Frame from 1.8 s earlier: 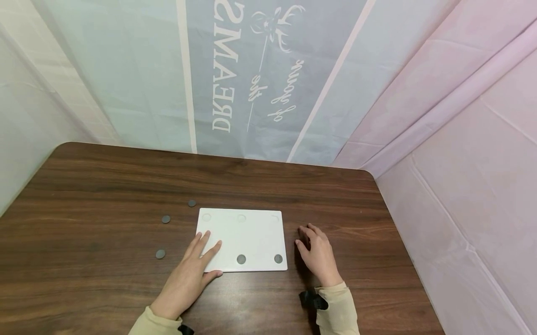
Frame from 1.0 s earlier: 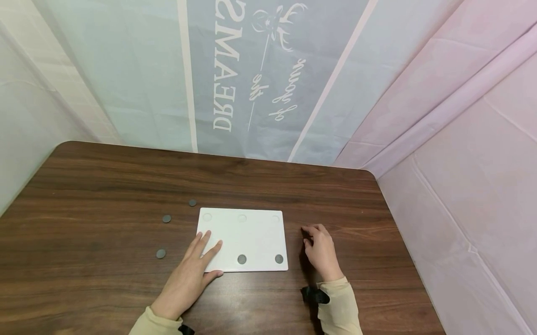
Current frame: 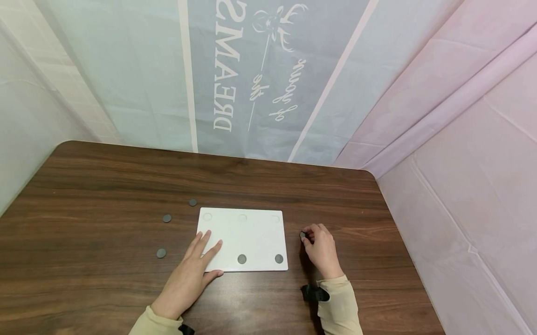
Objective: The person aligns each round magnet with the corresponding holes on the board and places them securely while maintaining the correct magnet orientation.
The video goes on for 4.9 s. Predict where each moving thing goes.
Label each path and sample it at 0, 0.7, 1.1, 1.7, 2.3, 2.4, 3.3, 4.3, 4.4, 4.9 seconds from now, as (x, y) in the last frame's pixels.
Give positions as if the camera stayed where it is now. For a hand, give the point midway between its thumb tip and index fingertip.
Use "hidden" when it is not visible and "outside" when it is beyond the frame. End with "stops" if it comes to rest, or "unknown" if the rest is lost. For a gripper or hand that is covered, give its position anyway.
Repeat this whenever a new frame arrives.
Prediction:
round dark gray magnet: (304, 235) (302, 235) (300, 234) (297, 231) (293, 228) (293, 227) (289, 223) (279, 221) stops
right hand: (309, 238) (307, 238) (306, 237) (302, 233) (299, 230) (299, 229) (292, 224) (284, 221) stops

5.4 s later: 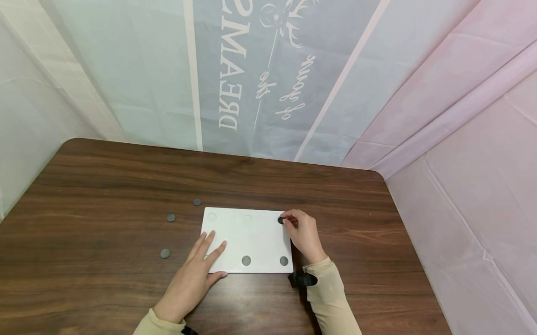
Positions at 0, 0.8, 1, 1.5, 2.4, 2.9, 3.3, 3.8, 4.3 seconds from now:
right hand: (286, 220) (286, 220) (286, 220) (287, 221) (286, 221) (285, 222) (286, 226) (288, 230) (289, 235)

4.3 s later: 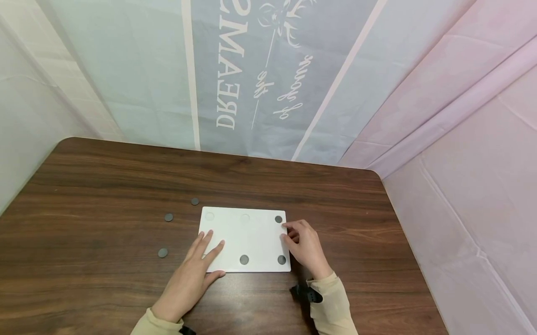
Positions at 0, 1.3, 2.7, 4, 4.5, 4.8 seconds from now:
right hand: (287, 234) (285, 246) (277, 259) stops

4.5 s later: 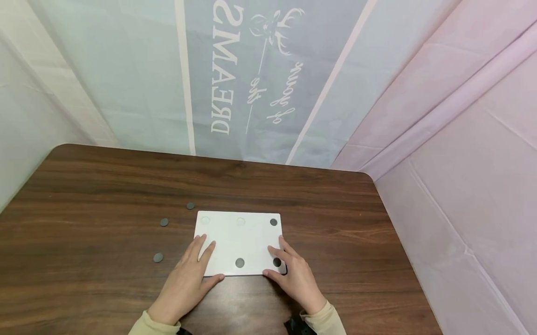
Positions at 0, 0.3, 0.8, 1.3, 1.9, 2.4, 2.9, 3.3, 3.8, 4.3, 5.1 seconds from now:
left hand: (221, 262) (218, 259) (202, 255) (192, 253) (185, 254) (175, 251) (166, 249) (165, 255) (165, 259) (166, 258) (170, 257)

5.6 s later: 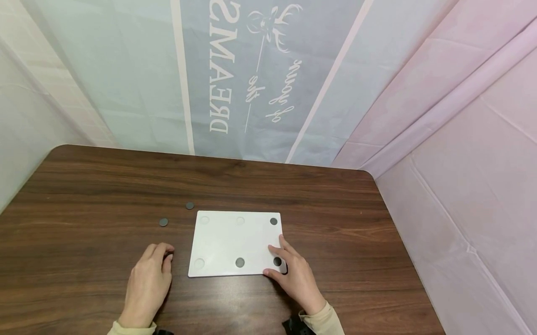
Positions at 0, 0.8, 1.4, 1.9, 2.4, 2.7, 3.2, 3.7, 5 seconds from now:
round dark gray magnet: (169, 254) (186, 255) (193, 257) (197, 260) (200, 262) stops
left hand: (172, 257) (190, 258) (195, 260) (199, 264) (203, 267) stops

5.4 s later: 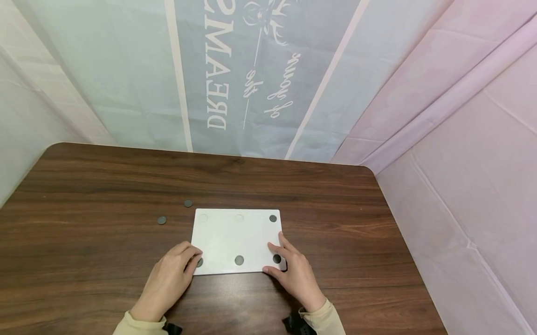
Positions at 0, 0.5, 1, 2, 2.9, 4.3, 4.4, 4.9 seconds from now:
left hand: (203, 260) (194, 251) (190, 246) (180, 235) (174, 228) (163, 231) stops

